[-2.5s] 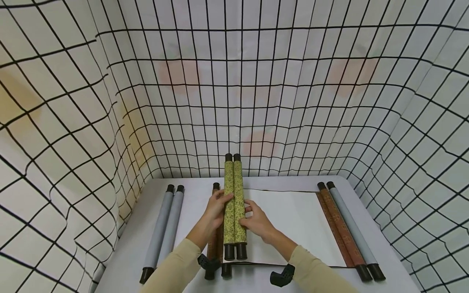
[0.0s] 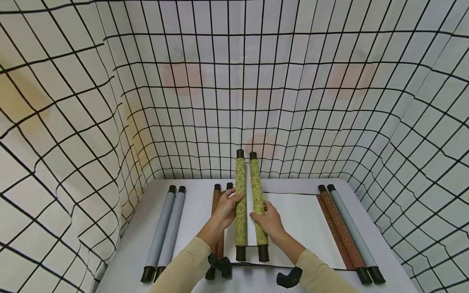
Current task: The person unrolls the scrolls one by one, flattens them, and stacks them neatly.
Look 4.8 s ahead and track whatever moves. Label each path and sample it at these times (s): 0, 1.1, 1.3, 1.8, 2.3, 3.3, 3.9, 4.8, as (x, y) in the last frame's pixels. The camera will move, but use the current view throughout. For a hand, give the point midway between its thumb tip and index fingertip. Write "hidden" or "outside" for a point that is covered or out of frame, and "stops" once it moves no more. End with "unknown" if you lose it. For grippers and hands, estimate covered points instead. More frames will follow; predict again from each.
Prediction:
right hand: (259, 206) (264, 204) (266, 203) (269, 201) (271, 202) (275, 202) (276, 200) (277, 199)

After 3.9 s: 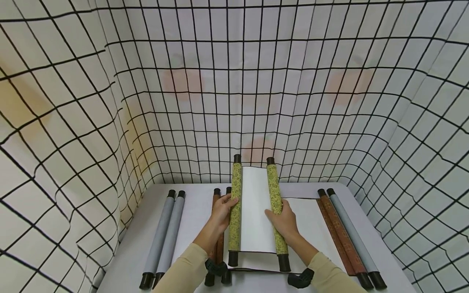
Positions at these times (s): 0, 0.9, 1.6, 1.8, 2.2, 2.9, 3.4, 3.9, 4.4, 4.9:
right hand: (275, 203) (277, 203) (284, 202) (282, 202) (285, 202) (290, 199) (289, 201) (293, 199) stops

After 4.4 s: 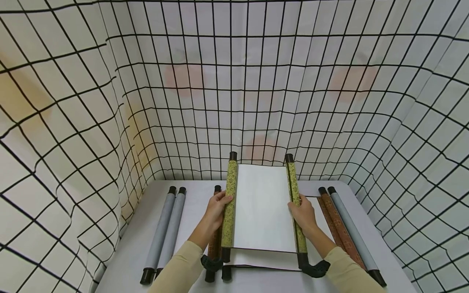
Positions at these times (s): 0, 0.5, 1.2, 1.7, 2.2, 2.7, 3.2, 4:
right hand: (297, 197) (295, 197) (299, 198) (302, 197) (299, 198) (303, 198) (306, 197) (309, 197)

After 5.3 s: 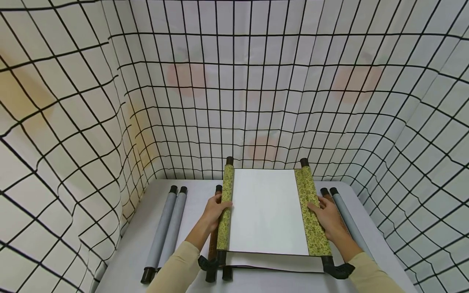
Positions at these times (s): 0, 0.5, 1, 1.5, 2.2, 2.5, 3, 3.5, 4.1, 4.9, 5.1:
left hand: (232, 197) (231, 196) (230, 196) (227, 196) (230, 197) (227, 198) (224, 197) (226, 198) (221, 197) (220, 199) (217, 198)
right hand: (316, 199) (316, 198) (316, 197) (318, 197) (319, 198) (320, 197) (322, 198) (322, 198) (325, 198) stops

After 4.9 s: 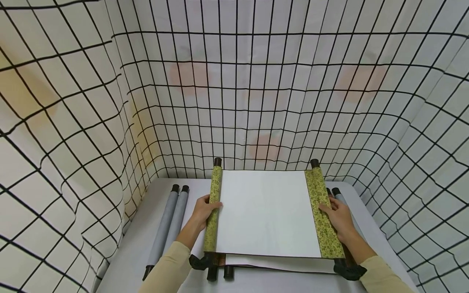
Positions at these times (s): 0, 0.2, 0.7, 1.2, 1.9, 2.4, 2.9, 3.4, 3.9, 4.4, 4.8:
left hand: (222, 198) (219, 197) (219, 198) (217, 197) (218, 198) (216, 198) (218, 198) (214, 199) (213, 198) (213, 197) (209, 198)

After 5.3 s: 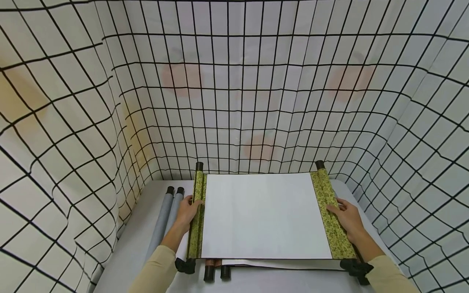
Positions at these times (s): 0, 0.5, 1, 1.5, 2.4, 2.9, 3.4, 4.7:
yellow-green patterned scroll: (265, 215) (263, 215) (261, 219) (263, 224) stops
left hand: (200, 197) (199, 198) (196, 202) (201, 207) (205, 211) (207, 213) (207, 212) (192, 197)

